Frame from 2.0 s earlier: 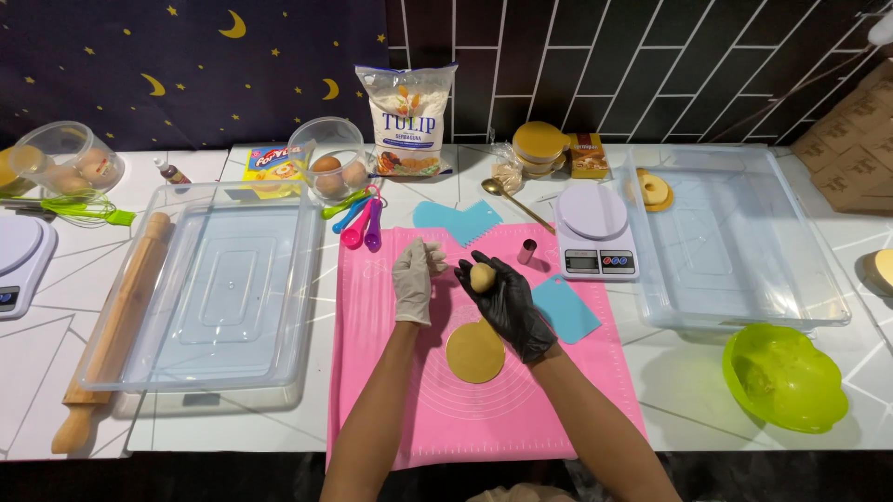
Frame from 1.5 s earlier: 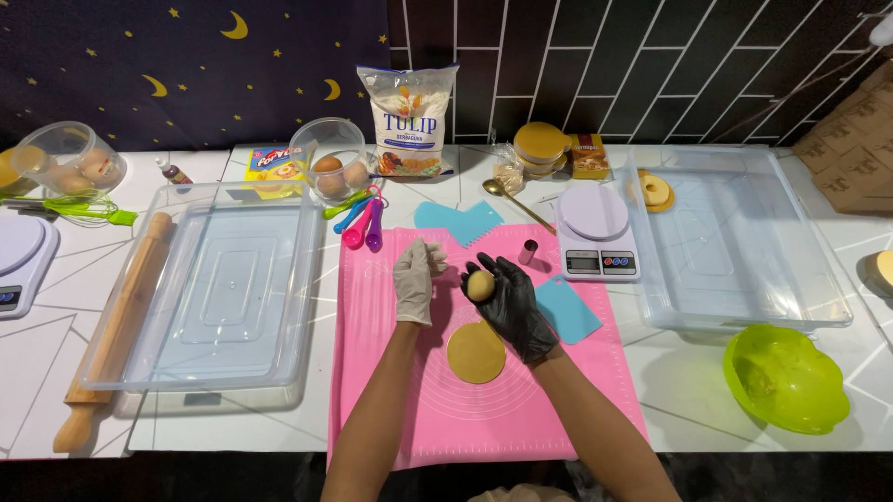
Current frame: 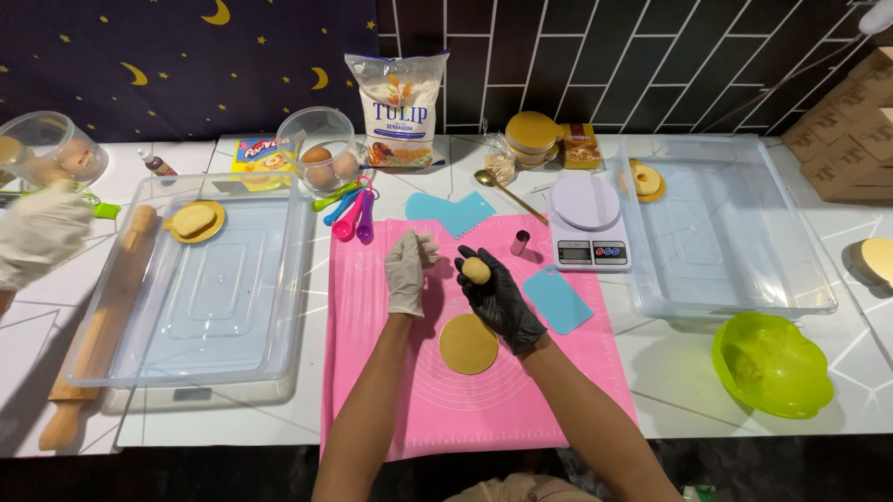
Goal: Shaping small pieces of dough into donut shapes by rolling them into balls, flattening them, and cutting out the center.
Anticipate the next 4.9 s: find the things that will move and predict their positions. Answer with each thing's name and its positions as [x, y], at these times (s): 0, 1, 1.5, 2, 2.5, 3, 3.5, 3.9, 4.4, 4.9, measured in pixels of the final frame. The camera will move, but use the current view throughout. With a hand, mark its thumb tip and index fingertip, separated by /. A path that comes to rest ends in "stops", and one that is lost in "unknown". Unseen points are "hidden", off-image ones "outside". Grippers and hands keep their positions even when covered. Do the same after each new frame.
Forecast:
small pale yellow dough ball: [476, 271] [485, 286] [492, 290] [491, 288] [476, 278] [466, 269] [482, 270] [471, 267] [479, 268] [486, 268]
right hand: [480, 253]/[463, 249] [488, 246]/[480, 261] [489, 249]/[483, 265] [494, 245]/[487, 264] [489, 246]/[471, 248] [477, 253]/[466, 245] [488, 249]/[472, 250] [477, 252]/[465, 243] stops

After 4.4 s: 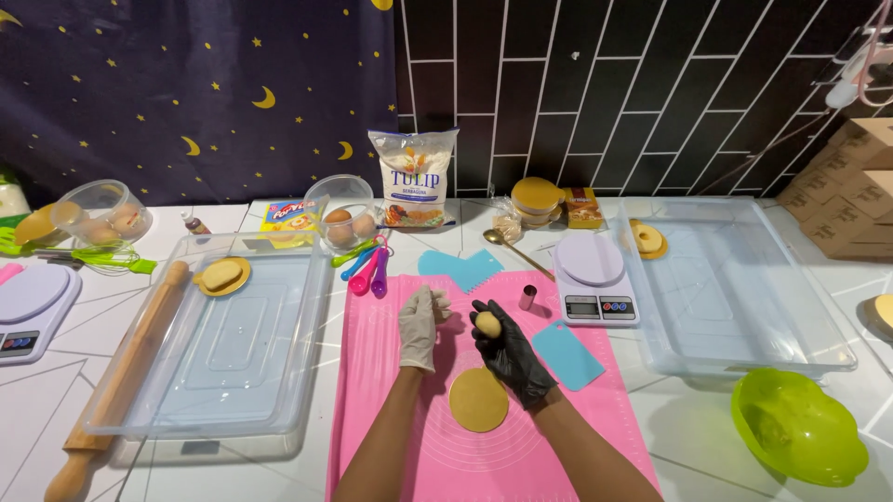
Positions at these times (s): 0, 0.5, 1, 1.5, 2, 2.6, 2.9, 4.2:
small pale yellow dough ball: [488, 323] [495, 324] [485, 332] [493, 339] [497, 345] [471, 331] [448, 328] [442, 319]
left hand: [423, 287]/[440, 291] [421, 286]/[439, 290] [421, 286]/[439, 292] [424, 286]/[441, 292] [427, 285]/[442, 292] [450, 297]/[478, 303] [437, 291]/[448, 317] [417, 291]/[449, 283]
right hand: [490, 306]/[477, 305] [501, 297]/[480, 299] [495, 300]/[477, 306] [492, 300]/[485, 319] [493, 302]/[494, 325] [478, 311]/[472, 295] [497, 308]/[501, 294] [506, 297]/[490, 298]

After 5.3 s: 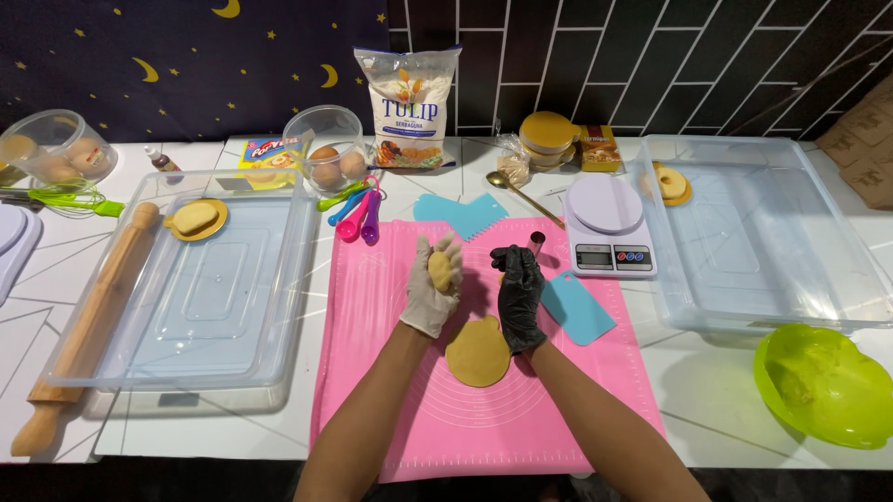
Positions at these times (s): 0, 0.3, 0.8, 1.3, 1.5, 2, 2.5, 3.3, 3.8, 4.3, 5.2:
left hand: [422, 241]/[449, 234] [437, 237]/[453, 226] [445, 241]/[453, 227] [438, 238]/[453, 230] [390, 241]/[441, 232] [419, 235]/[446, 230] [410, 237]/[446, 232] [418, 238]/[444, 235] [416, 237]/[441, 239] [415, 237]/[438, 252] [422, 240]/[432, 251]

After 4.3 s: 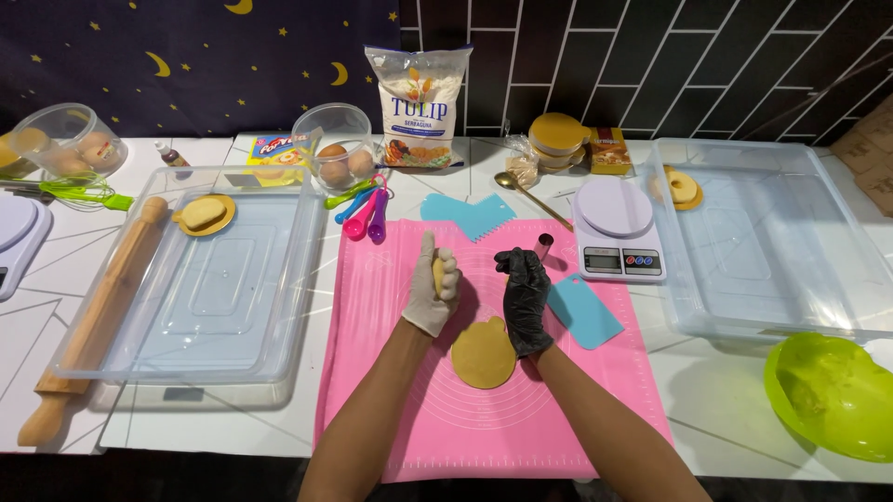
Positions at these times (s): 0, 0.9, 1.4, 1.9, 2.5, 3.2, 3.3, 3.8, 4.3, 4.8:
left hand: [423, 236]/[446, 252] [430, 239]/[440, 251] [432, 237]/[449, 251] [425, 236]/[450, 243] [431, 241]/[448, 256] [423, 233]/[445, 246] [423, 236]/[448, 225] [415, 239]/[451, 253] [417, 240]/[449, 252] [417, 236]/[451, 236]

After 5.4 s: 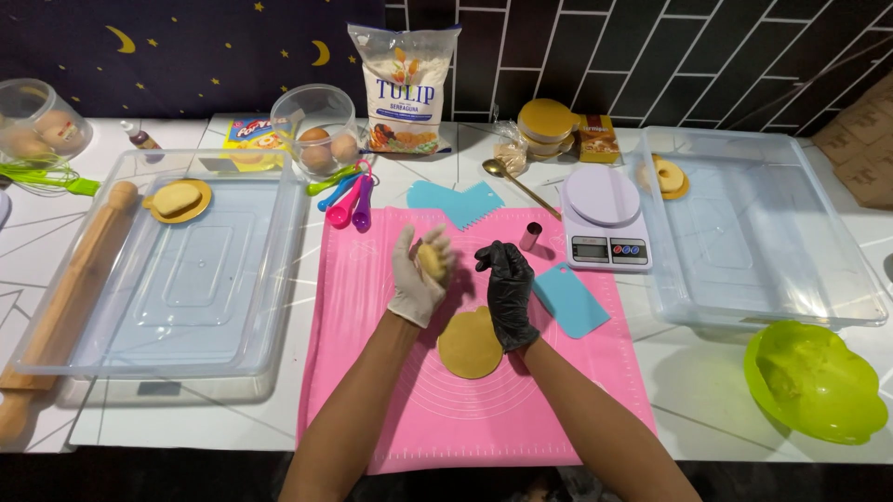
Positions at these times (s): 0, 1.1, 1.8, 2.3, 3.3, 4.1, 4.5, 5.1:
left hand: [406, 226]/[438, 228] [398, 230]/[428, 243] [424, 225]/[438, 211] [401, 227]/[433, 223] [405, 225]/[433, 239] [429, 228]/[442, 222] [402, 231]/[435, 237] [412, 225]/[427, 232]

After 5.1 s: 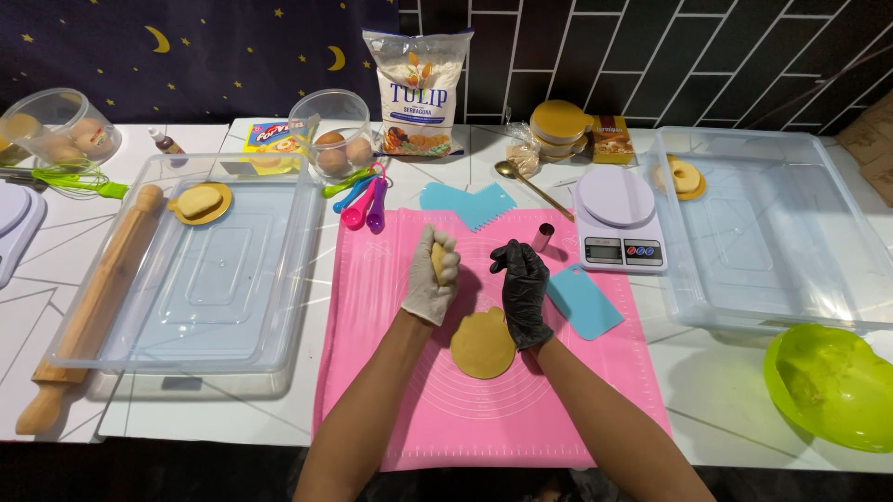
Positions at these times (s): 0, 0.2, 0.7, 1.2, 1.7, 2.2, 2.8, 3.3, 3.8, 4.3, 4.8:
small pale yellow dough ball: [438, 261] [434, 256] [427, 262] [436, 264] [443, 219] [432, 259] [427, 257] [444, 237] [421, 255] [437, 258] [441, 240]
left hand: [426, 226]/[441, 233] [415, 231]/[442, 230] [410, 231]/[435, 244] [410, 227]/[441, 235] [430, 219]/[440, 213] [419, 220]/[438, 228] [404, 226]/[438, 217] [429, 220]/[438, 215] [389, 235]/[438, 237] [413, 223]/[432, 205] [421, 224]/[438, 210]

